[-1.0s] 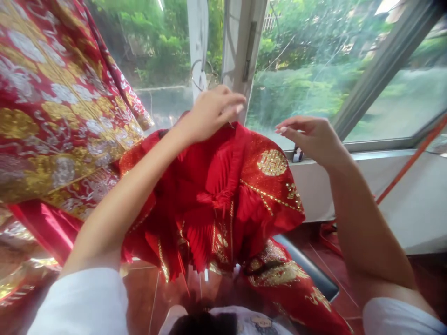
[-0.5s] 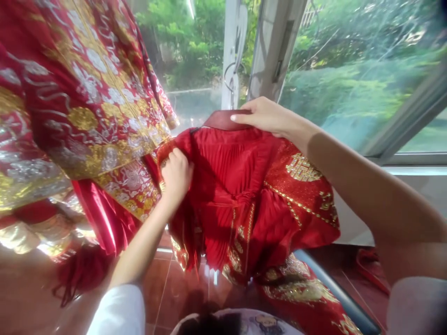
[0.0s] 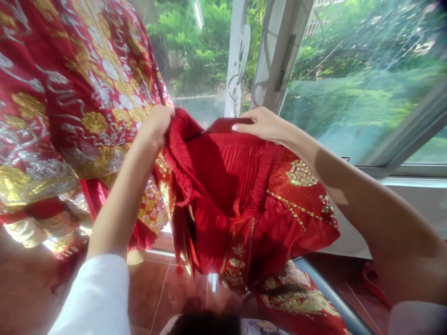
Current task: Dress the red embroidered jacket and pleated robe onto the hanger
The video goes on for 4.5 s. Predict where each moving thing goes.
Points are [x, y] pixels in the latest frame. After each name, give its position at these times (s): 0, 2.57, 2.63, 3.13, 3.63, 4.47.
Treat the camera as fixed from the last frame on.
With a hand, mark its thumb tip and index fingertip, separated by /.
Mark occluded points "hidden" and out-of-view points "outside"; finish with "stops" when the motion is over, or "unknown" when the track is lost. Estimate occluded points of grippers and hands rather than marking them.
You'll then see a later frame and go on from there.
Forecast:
red pleated robe with drawstring: [237, 195] [223, 192] [223, 191] [223, 189] [225, 192] [227, 196]
left hand: [174, 121]/[169, 115] [161, 144]/[162, 144] [163, 140]/[165, 139] [199, 130]/[191, 142] unknown
right hand: [230, 130]/[235, 132] [248, 133]/[245, 126] [249, 133]/[245, 126] [269, 133]/[266, 144] unknown

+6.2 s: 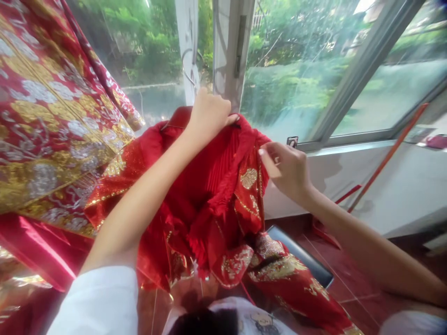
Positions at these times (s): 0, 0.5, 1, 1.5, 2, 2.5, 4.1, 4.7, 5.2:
red pleated robe with drawstring: [199, 200] [217, 198] [205, 199] [210, 201] [208, 198] [209, 196] [209, 201] [204, 194] [209, 193]
right hand: [254, 158]/[252, 160] [295, 111]/[298, 117] [280, 126]/[279, 148] [292, 153]/[296, 151] [262, 130]/[257, 136] unknown

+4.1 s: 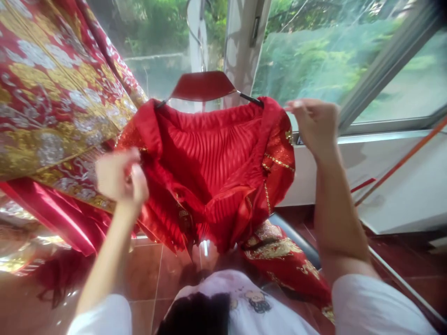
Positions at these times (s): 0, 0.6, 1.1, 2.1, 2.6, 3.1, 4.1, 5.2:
left hand: [135, 170]/[139, 159] [203, 213]/[204, 211] [204, 223]/[206, 223] [197, 211]/[198, 210] [196, 207]/[202, 212] unknown
right hand: [293, 103]/[287, 119] [205, 214]/[203, 212] [207, 217]/[204, 218] [200, 202]/[199, 213] [194, 194]/[194, 202] [196, 172]/[193, 180] [192, 196]/[198, 211] [200, 202]/[198, 207]

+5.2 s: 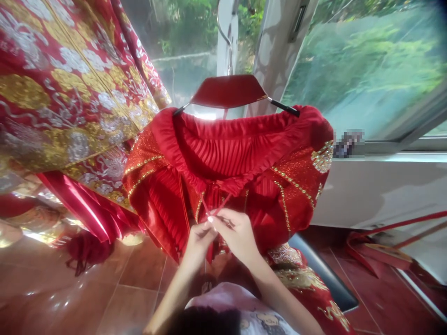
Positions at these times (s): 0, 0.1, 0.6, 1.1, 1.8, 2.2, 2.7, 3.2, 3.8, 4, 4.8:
red pleated robe with drawstring: [225, 186] [225, 186] [226, 183] [230, 188] [235, 186] [227, 184] [221, 188] [219, 195] [222, 192] [224, 191] [221, 197]
left hand: [219, 226]/[225, 228] [204, 222]/[210, 219] [206, 197]/[202, 199] [204, 200]/[193, 190] [177, 215]/[175, 212] [206, 208]/[213, 210] [157, 162]/[155, 166] [184, 155]/[193, 152] [209, 157]/[205, 151] [194, 137]/[182, 143] [222, 134]/[220, 138]
right hand: [210, 217]/[207, 221] [211, 216]/[207, 220] [212, 215]/[209, 224] [208, 216]/[204, 221] [207, 218]/[205, 225] [210, 216]/[208, 222] [285, 171]/[273, 174] [252, 158]/[243, 155] [248, 152]/[237, 155] [268, 141]/[266, 143] [240, 136]/[233, 117]

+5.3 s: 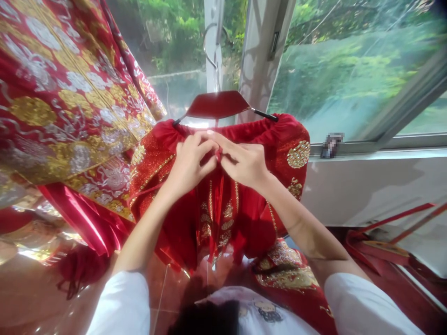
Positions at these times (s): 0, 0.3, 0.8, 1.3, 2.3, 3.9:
red pleated robe with drawstring: [218, 194] [219, 191] [218, 190] [218, 194] [220, 196] [245, 191]
left hand: [213, 156]/[215, 155] [198, 154]/[201, 155] [211, 150]/[204, 155] [210, 150]/[203, 151] [186, 147]/[183, 149] [195, 179]/[192, 182]
right hand: [223, 153]/[207, 134] [238, 150]/[229, 149] [239, 151]/[233, 152] [248, 139]/[247, 139] [264, 135]/[263, 138] [246, 102]/[249, 97]

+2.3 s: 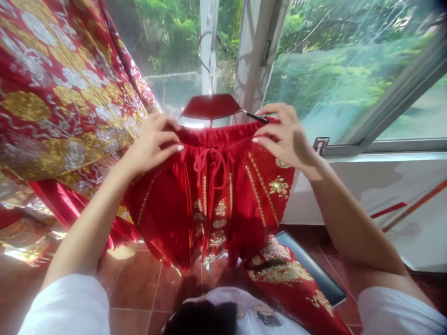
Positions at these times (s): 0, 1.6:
red pleated robe with drawstring: [213, 194] [237, 189]
left hand: [181, 146]/[179, 148] [190, 177]/[187, 180]
right hand: [255, 136]/[254, 139] [239, 106]/[242, 101]

